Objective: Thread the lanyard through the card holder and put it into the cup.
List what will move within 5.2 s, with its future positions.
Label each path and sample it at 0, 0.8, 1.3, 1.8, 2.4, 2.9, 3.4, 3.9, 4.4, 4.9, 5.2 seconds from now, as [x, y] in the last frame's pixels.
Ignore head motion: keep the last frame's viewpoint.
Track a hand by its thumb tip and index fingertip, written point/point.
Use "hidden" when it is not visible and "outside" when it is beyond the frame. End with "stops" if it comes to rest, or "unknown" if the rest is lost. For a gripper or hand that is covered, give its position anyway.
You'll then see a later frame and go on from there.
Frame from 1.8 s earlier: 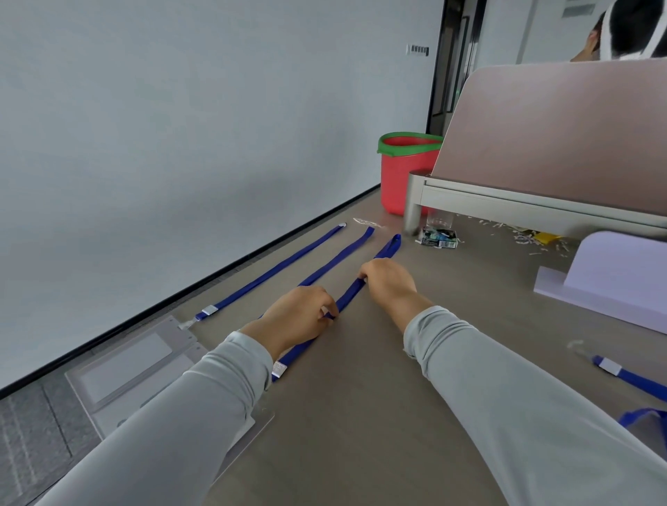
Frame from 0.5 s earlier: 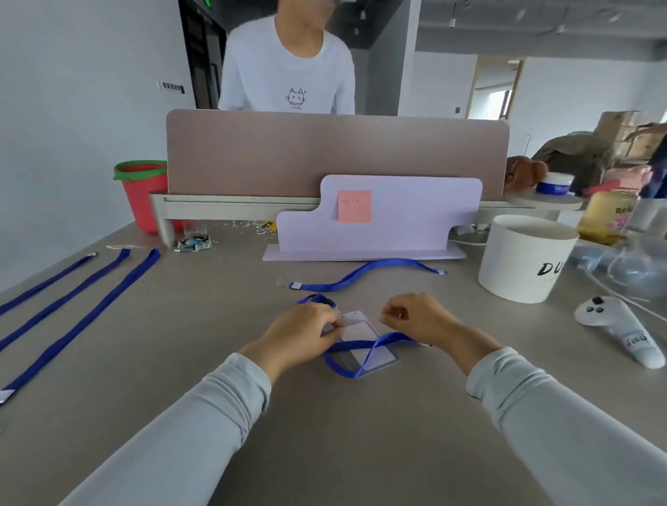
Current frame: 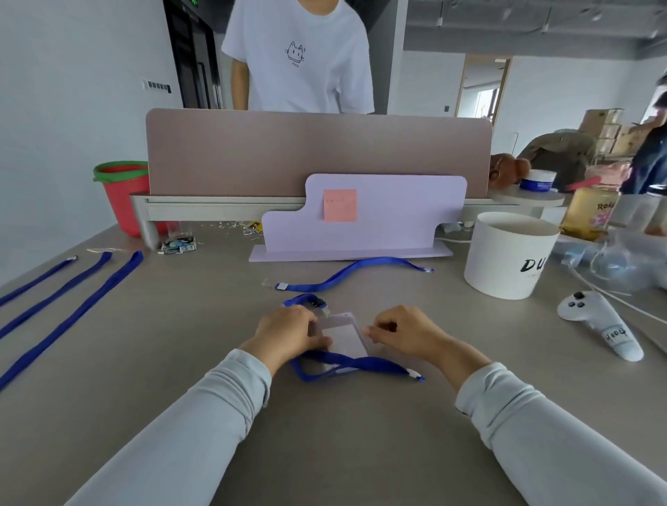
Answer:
blue lanyard: [333, 360] [304, 365] [317, 308] [334, 331] [344, 342] [343, 342] [342, 340] [339, 335] [336, 328] [352, 334] [432, 330]
clear card holder with white card: [343, 342] [300, 361] [314, 315] [296, 306] [305, 313] [296, 301] [300, 303] [300, 292] [302, 290] [307, 315] [352, 298]
left hand: [332, 338]/[314, 325] [288, 326]/[305, 331] [295, 323]/[307, 319] [285, 283]/[270, 297] [299, 299]/[295, 284] [317, 304]/[317, 305] [321, 304]/[320, 307] [307, 301]/[314, 301] [305, 297]/[315, 298] [321, 288]/[303, 287] [366, 265]/[349, 269]
right hand: [362, 329]/[380, 344] [331, 315]/[323, 314] [346, 305]/[344, 309] [350, 287]/[349, 291] [345, 299]/[342, 305] [326, 301]/[319, 303] [327, 308]/[312, 306] [325, 301]/[313, 300] [331, 293]/[320, 296] [364, 272]/[357, 279] [467, 235]/[455, 241]

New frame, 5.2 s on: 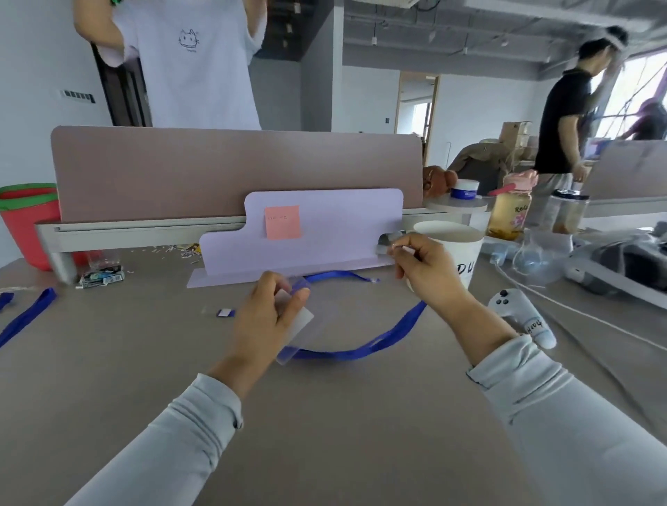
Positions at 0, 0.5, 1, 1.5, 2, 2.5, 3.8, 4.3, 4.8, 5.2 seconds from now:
blue lanyard: [370, 347] [462, 363] [412, 354] [308, 342] stops
clear card holder with white card: [295, 320] [338, 323] [224, 333] [150, 318] [115, 336] [93, 347] [98, 353] [89, 354] [89, 348] [87, 360]
blue lanyard: [313, 278] [313, 278] [313, 278] [263, 271] [252, 275] [214, 303] [206, 301] [195, 297] stops
left hand: [303, 287]/[286, 293] [334, 295]/[334, 278] [217, 305]/[222, 289] [140, 297]/[141, 288] [113, 311]/[116, 301] [120, 337]/[99, 319] [128, 355]/[115, 321] [124, 342]/[96, 325] [126, 345]/[98, 345] [126, 347]/[119, 351]
right hand: [398, 249]/[388, 255] [404, 308]/[394, 311] [320, 336]/[317, 333] [221, 310]/[223, 317] [197, 317]/[196, 320] [153, 326]/[141, 322] [146, 333]/[137, 328] [140, 336]/[134, 327] [140, 336]/[133, 330] [139, 334]/[141, 327]

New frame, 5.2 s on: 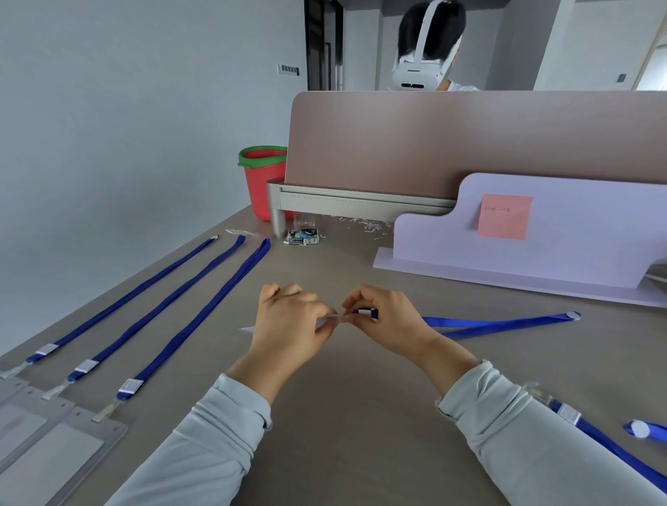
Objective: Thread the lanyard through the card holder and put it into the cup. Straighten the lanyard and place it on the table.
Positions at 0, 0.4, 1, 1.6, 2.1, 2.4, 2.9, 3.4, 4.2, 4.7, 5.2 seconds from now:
blue lanyard: [631, 457] [631, 457] [631, 457] [631, 457] outside outside outside outside hidden hidden hidden
clear card holder with white card: [302, 326] [302, 324] [300, 325] [386, 343] [524, 390] [525, 388] [615, 374] outside [602, 368] [340, 394] [227, 443]
blue lanyard: [471, 328] [471, 328] [470, 330] [487, 336] [601, 344] [599, 342] outside outside outside [522, 394] [411, 361]
left hand: [333, 324]/[327, 326] [329, 324]/[327, 322] [331, 323]/[327, 330] [424, 298]/[417, 301] [582, 329]/[552, 346] [585, 330]/[561, 347] outside/[642, 328] outside outside/[664, 318] [416, 364]/[413, 368] [276, 408]/[284, 397]
right hand: [345, 314]/[346, 307] [346, 313]/[342, 314] [344, 312]/[343, 318] [477, 301]/[467, 293] [666, 503]/outside outside/[659, 463] outside outside outside [456, 353]/[455, 358] [327, 342]/[340, 360]

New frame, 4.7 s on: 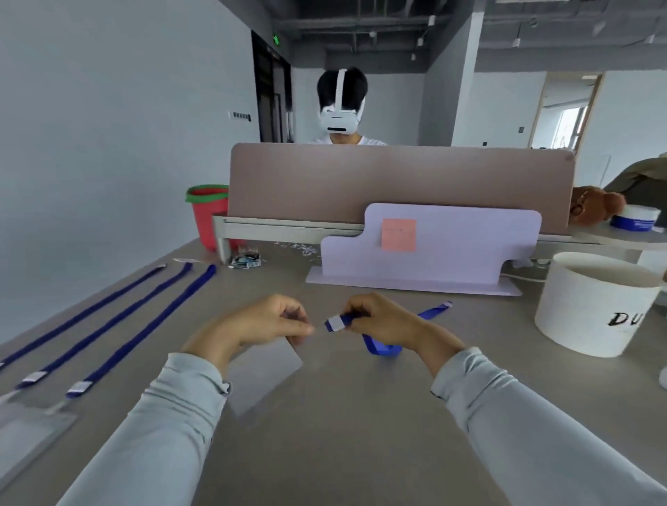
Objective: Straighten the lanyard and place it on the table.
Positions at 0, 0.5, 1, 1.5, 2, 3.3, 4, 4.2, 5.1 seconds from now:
clear card holder with white card: [266, 370] [174, 433] [129, 474] [145, 466] [111, 498] [110, 493] stops
blue lanyard: [386, 346] [318, 337] [250, 348] [231, 336] [213, 332] [206, 327] [214, 335] [209, 333] [220, 328]
left hand: [314, 332]/[311, 334] [211, 383]/[219, 376] [165, 367]/[164, 349] [194, 359]/[193, 374] [198, 338]/[201, 354] [195, 333]/[198, 332] [191, 339]/[189, 338] [179, 349]/[175, 348] [205, 328]/[217, 329]
right hand: [349, 327]/[345, 329] [255, 330]/[264, 342] [172, 349]/[188, 359] [212, 328]/[228, 336] [199, 316]/[231, 318] [251, 269]/[238, 264] [208, 315]/[225, 297] [200, 321]/[219, 293] [237, 296]/[249, 292]

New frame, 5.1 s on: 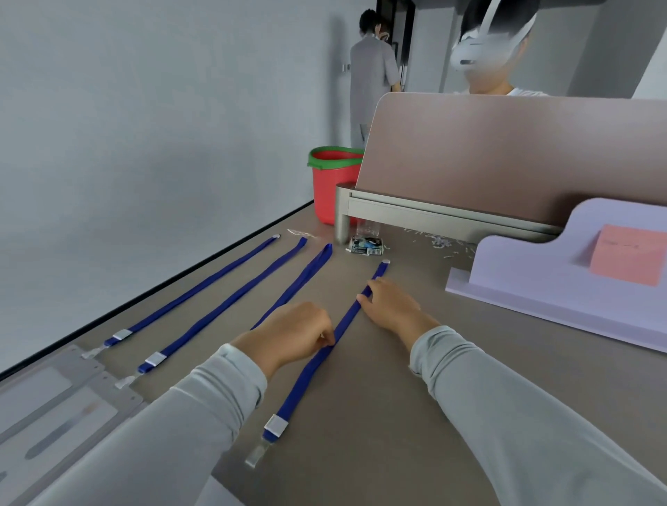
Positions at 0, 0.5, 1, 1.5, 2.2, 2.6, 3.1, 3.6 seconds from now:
clear card holder with white card: [219, 494] [219, 494] [238, 477] [220, 468] [199, 475] [198, 478] outside outside
blue lanyard: [338, 333] [327, 336] [329, 336] [322, 340] [312, 337] stops
left hand: [325, 336]/[336, 338] [296, 345]/[308, 337] outside/[253, 481] outside/[237, 486] outside/[217, 489] outside/[218, 495] [239, 417]/[254, 402] [297, 362]/[299, 366]
right hand: [359, 294]/[370, 289] [336, 302]/[343, 294] [281, 383]/[308, 344] [269, 389]/[306, 332] [260, 386]/[303, 328] [259, 381]/[297, 326] [287, 344]/[317, 307] [308, 324]/[329, 290]

